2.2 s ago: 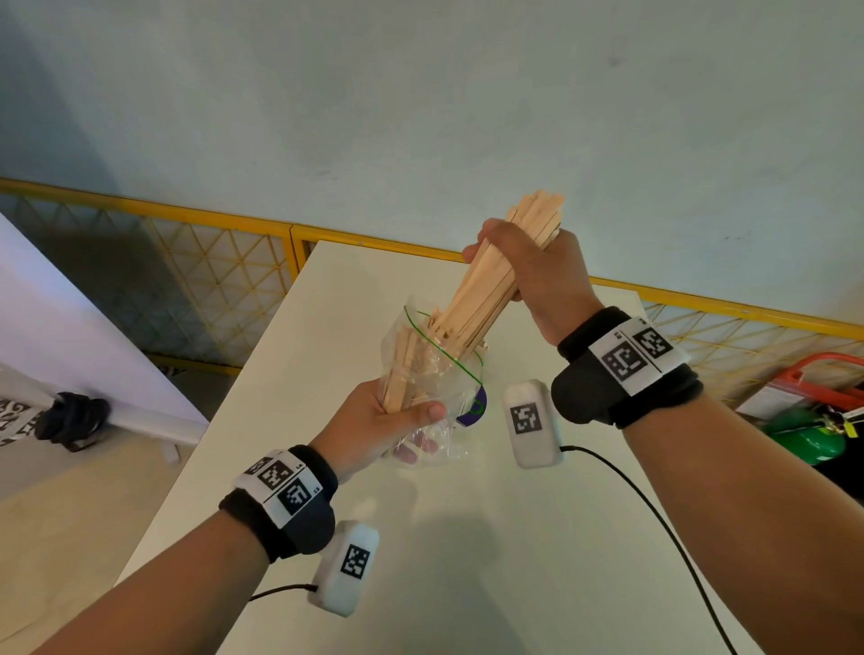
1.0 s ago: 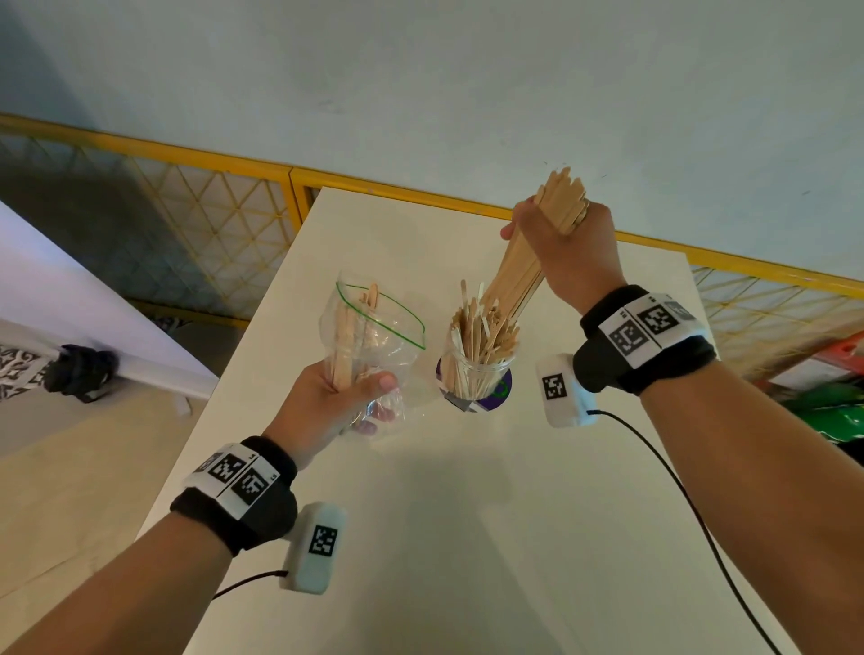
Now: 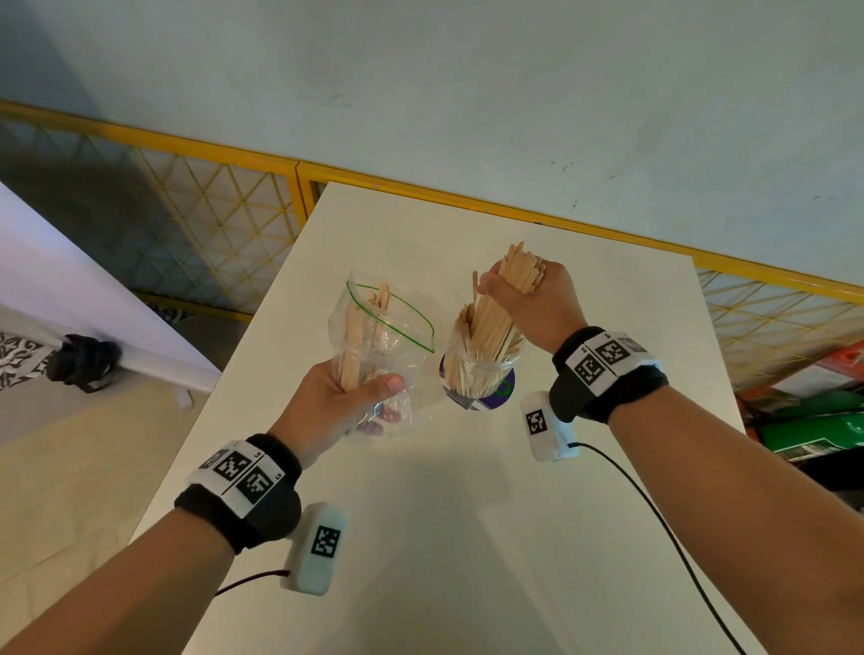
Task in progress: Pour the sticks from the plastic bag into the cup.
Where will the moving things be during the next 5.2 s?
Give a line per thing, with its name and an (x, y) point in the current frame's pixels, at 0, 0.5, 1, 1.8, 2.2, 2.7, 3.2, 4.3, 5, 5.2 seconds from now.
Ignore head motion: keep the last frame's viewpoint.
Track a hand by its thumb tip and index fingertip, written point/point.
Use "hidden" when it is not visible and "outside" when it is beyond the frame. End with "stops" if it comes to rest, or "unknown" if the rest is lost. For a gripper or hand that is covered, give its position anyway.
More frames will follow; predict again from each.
clear plastic zip bag with green seal: (382, 354) (379, 348) (381, 346) (385, 358) (380, 352) (400, 348) (426, 364) (448, 381) (399, 376) (401, 378)
thick bundle of wooden sticks: (501, 308) (484, 327) (478, 339) (470, 342) hidden hidden hidden hidden hidden hidden
thin bundle of wooden sticks: (360, 340) (357, 335) (361, 332) (366, 339) (359, 336) (383, 335) (413, 346) (457, 345) (539, 283) (522, 293)
left hand: (400, 379)/(405, 367) (396, 372)/(403, 360) (400, 369)/(406, 358) (404, 377)/(408, 372) (404, 374)/(405, 364) (420, 371)/(422, 372) (442, 385)/(432, 408) (460, 400)/(437, 428) (419, 380)/(408, 358) (420, 385)/(409, 362)
right hand: (488, 272)/(486, 286) (470, 303)/(473, 312) (458, 329)/(474, 335) (455, 339)/(488, 314) (437, 304)/(437, 269) (465, 311)/(458, 280) (433, 327)/(442, 325) (452, 300)/(460, 333) (554, 231)/(547, 260) (526, 249)/(543, 278)

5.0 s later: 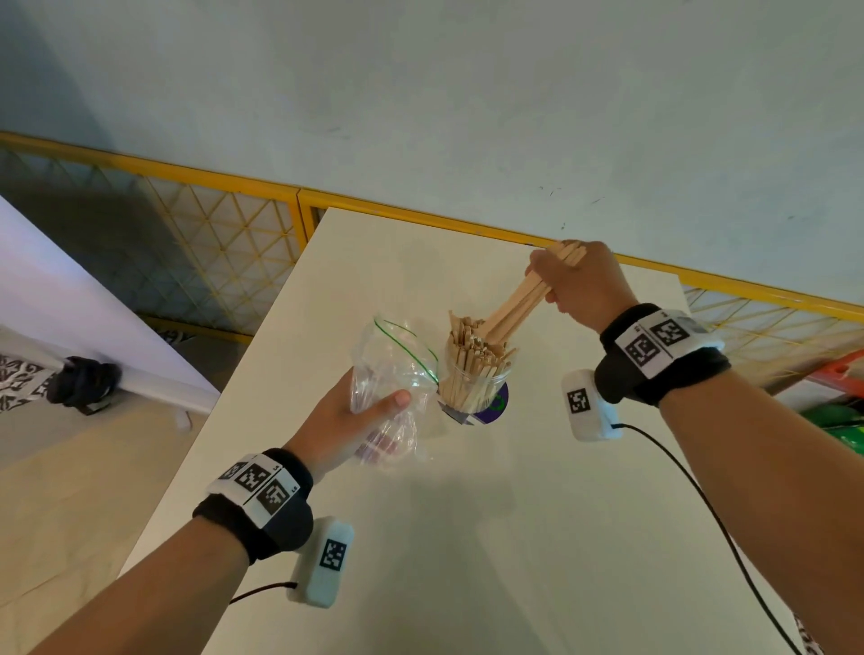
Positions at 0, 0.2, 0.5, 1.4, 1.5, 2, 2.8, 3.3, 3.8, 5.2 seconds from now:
clear plastic zip bag with green seal: (393, 389) (395, 391) (396, 387) (398, 381) (399, 380) (402, 379) (391, 377) (387, 376) (400, 377) (378, 370)
thin bundle of wooden sticks: (525, 300) (509, 309) (512, 325) (509, 339) (511, 339) (497, 348) (489, 352) (489, 356) hidden hidden
left hand: (412, 391)/(403, 372) (413, 396)/(403, 376) (414, 395)/(396, 375) (413, 386)/(405, 368) (415, 385)/(405, 368) (419, 384)/(408, 369) (406, 381)/(396, 366) (401, 381)/(392, 367) (413, 382)/(405, 365) (390, 374)/(385, 364)
right hand: (538, 251)/(532, 277) (512, 267)/(529, 295) (504, 275)/(530, 300) (517, 302)/(517, 325) (520, 303)/(518, 327) (497, 312)/(511, 340) (490, 320)/(489, 330) (490, 306)/(484, 331) (485, 306)/(481, 297) (441, 330)/(462, 277)

